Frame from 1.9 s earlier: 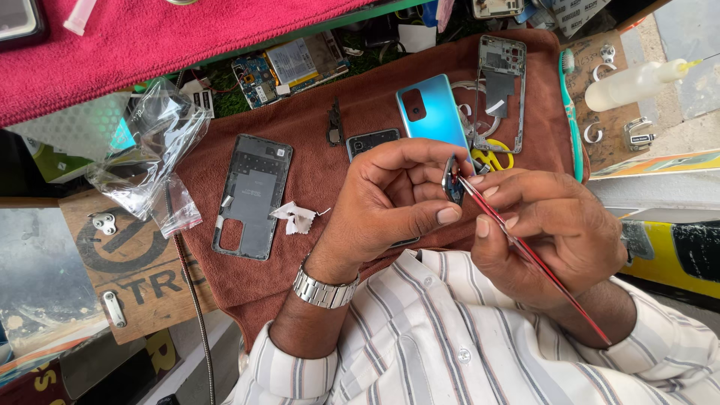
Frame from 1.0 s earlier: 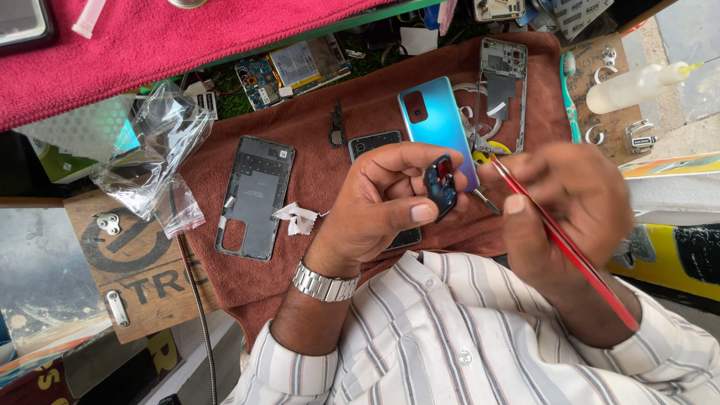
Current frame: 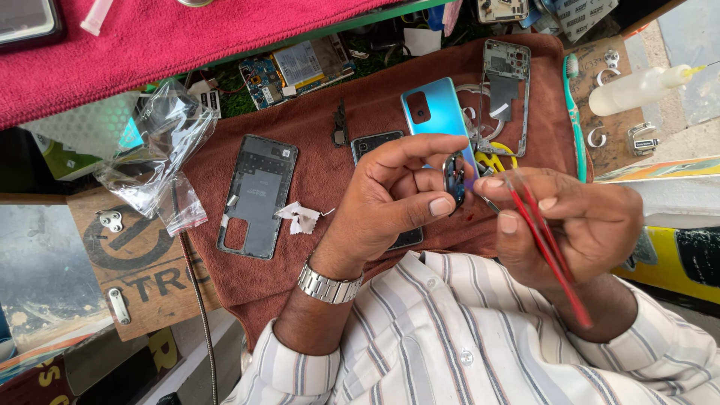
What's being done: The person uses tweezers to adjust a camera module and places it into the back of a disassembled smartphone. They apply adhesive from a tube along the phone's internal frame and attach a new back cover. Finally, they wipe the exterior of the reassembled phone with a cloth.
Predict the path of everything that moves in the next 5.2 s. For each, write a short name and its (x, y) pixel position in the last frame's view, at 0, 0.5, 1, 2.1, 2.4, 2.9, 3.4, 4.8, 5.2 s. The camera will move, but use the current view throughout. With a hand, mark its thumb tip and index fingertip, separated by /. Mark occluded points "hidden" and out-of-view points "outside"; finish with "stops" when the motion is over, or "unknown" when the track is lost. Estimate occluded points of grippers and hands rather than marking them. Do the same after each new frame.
black camera lens module: (454, 180) (453, 183) (456, 183) (459, 184) (460, 183) (458, 184) (456, 188) (434, 173) (444, 186)
red tweezers: (548, 247) (516, 247) (519, 248) (533, 240) (532, 240) (528, 240) (526, 241) (545, 251) (530, 257)
left hand: (445, 206)/(457, 145) (443, 201)/(458, 147) (445, 204)/(459, 151) (449, 208)/(459, 152) (452, 207)/(459, 155) (450, 208)/(458, 155) (448, 208)/(457, 158) (412, 179)/(443, 140) (418, 189)/(455, 154)
right hand: (510, 215)/(549, 195) (469, 208)/(500, 207) (471, 208)/(504, 207) (487, 210)/(517, 196) (485, 209)/(515, 195) (483, 208)/(514, 196) (483, 207)/(516, 198) (487, 230)/(513, 214) (477, 233)/(503, 221)

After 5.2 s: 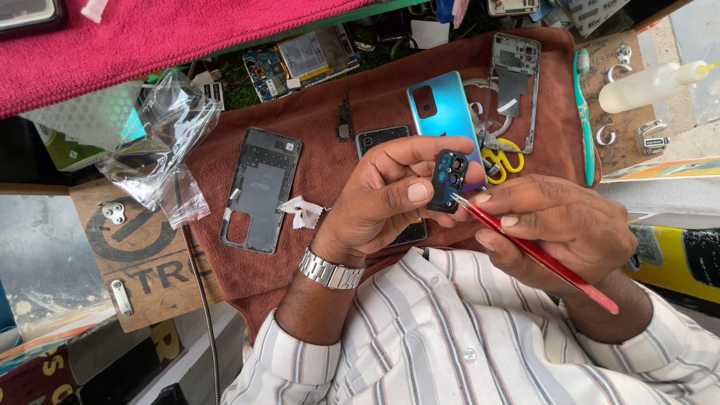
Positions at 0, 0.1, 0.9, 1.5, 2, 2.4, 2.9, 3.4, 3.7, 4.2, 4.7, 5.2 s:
black camera lens module: (448, 181) (447, 182) (449, 182) (445, 193) (329, 138) (364, 146) (390, 158) (387, 152) (389, 154) (384, 164) (366, 156) (364, 158)
red tweezers: (534, 252) (533, 255) (538, 240) (607, 202) (496, 140) (472, 134) (461, 126) stops
small blue protective film: (447, 181) (446, 182) (447, 180) (521, 120) (443, 136) stops
left hand: (422, 184)/(459, 149) (424, 183)/(458, 149) (427, 185)/(462, 155) (421, 194)/(460, 162) (341, 151)/(321, 106) (360, 160)/(357, 107) (391, 176)/(383, 122) (392, 171)/(379, 123) (383, 173)/(380, 131) (379, 176)/(370, 127) (344, 183)/(329, 165) (341, 178)/(327, 169)
right hand: (481, 228)/(508, 216) (480, 233)/(508, 219) (489, 217)/(513, 212) (569, 164)/(574, 162) (483, 162)/(495, 132) (472, 144)/(472, 134) (395, 179)/(398, 148) (406, 162)/(403, 143) (387, 186)/(395, 139) (383, 190)/(383, 154) (370, 179)/(359, 142) (360, 184)/(350, 145)

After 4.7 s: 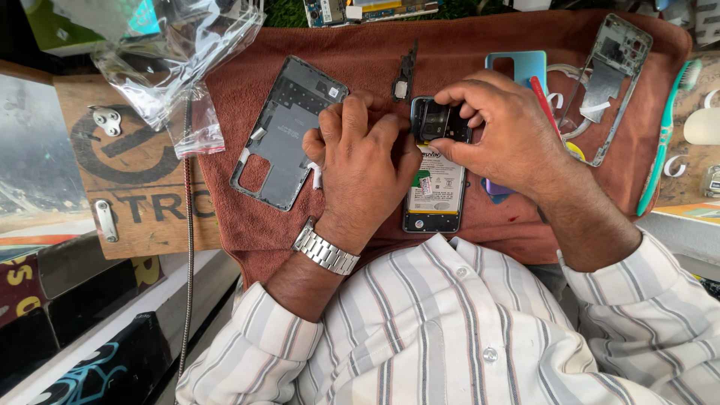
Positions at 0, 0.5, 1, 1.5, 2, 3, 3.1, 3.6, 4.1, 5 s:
black camera lens module: (442, 121) (440, 124) (439, 124) (426, 127) (444, 162) (443, 152) (438, 149) (391, 130) (431, 152) (456, 168)
red tweezers: (547, 113) (547, 113) (547, 113) (547, 113) (547, 113) (547, 113) (547, 113) (547, 105) (600, 109) (628, 188)
opened smartphone with exposed battery: (436, 169) (436, 169) (436, 169) (436, 169) (452, 190) (445, 182) (442, 181) (414, 181) (443, 209) (458, 216)
left hand: (407, 146)/(398, 121) (406, 140)/(392, 125) (406, 143)/(395, 128) (414, 140)/(395, 121) (449, 175)/(440, 152) (450, 170)/(444, 141) (444, 167)/(438, 141) (395, 142)/(397, 117) (439, 167)/(451, 130) (465, 185)/(474, 155)
right hand: (437, 149)/(440, 104) (425, 153)/(427, 104) (426, 152)/(425, 105) (432, 133)/(443, 98) (461, 166)/(459, 143) (464, 166)/(484, 116) (465, 167)/(490, 116) (545, 120)/(555, 107) (631, 112)/(634, 87) (586, 191)/(652, 166)

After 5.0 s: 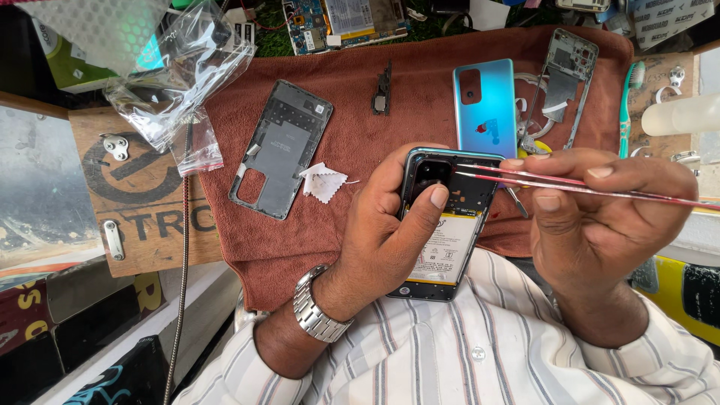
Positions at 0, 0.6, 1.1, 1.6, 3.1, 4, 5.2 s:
red tweezers: (585, 188) (582, 143) (576, 122) (572, 125) (555, 193) (538, 219) (635, 150)
left hand: (440, 191)/(447, 165) (442, 192)/(451, 161) (443, 192)/(452, 163) (443, 191)/(452, 161) (444, 189)/(454, 163) (389, 179)/(439, 144) (411, 196)/(448, 148)
right hand: (547, 191)/(599, 166) (552, 153)/(592, 120) (552, 141)/(580, 99) (551, 142)/(573, 108) (536, 196)/(555, 183) (542, 231)/(549, 217) (664, 124)/(605, 126)

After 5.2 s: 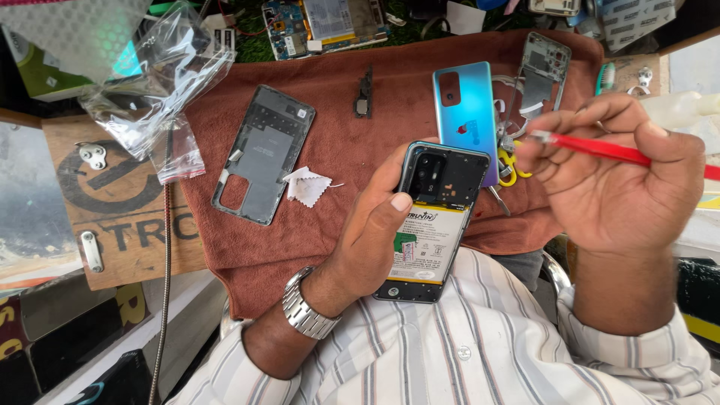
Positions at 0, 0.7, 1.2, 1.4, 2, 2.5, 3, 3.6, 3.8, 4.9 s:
black camera lens module: (428, 173) (455, 182) (454, 183) (455, 182) (460, 183) (459, 184) (450, 182) stops
red tweezers: (624, 153) (552, 221) (523, 226) (553, 219) (565, 218) (570, 216) (536, 221) (517, 223) (516, 223) (511, 218)
opened smartphone with exposed battery: (431, 223) (449, 225) (448, 225) (448, 225) (453, 226) (450, 227) stops
left hand: (405, 196)/(441, 147) (438, 208)/(454, 150) (437, 208)/(453, 148) (441, 210)/(455, 150) (445, 213)/(460, 148) (445, 216)/(459, 151) (438, 214)/(451, 140) (443, 217)/(451, 147) (447, 222)/(456, 142) (460, 240)/(457, 147)
right hand: (650, 128)/(594, 128) (490, 214)/(519, 194) (481, 209)/(506, 205) (504, 195)/(527, 189) (502, 197)/(543, 187) (511, 197)/(540, 181) (484, 201)/(515, 192) (472, 208)/(508, 198) (473, 209)/(509, 199) (482, 197)/(509, 198)

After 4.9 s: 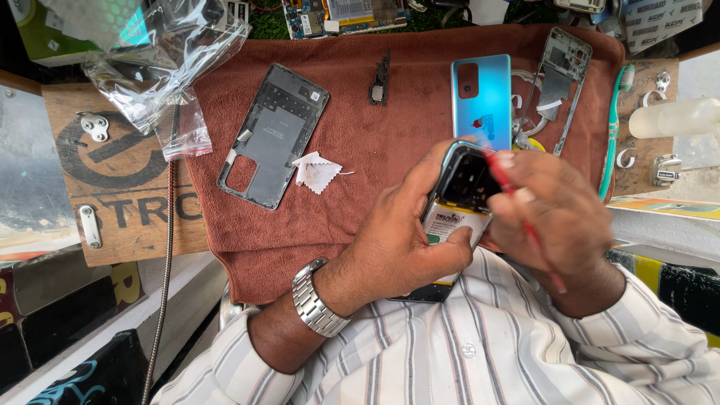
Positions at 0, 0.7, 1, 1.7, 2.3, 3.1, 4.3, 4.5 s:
black camera lens module: (464, 177) (353, 112) (355, 119) (394, 117) (402, 110) stops
red tweezers: (523, 216) (608, 174) (605, 162) (599, 141) stops
opened smartphone with exposed battery: (454, 222) (374, 169) (374, 168) (404, 163) (412, 154) stops
blue gradient back cover: (481, 113) (481, 113) (481, 113) (489, 118) (551, 117) (529, 104) (346, 153) (338, 142)
left hand: (468, 238)/(468, 143) (382, 147)/(371, 106) (386, 149)/(357, 92) (410, 171)/(387, 103) (550, 196)/(529, 91) (588, 221)/(606, 125) (317, 101)/(295, 112) (359, 117)/(341, 115)
right hand: (492, 195)/(519, 196) (579, 163)/(560, 129) (589, 170)/(592, 140) (478, 161)/(518, 134) (537, 177)/(542, 100) (541, 136)/(541, 112) (469, 174)/(495, 193) (572, 145)/(590, 137)

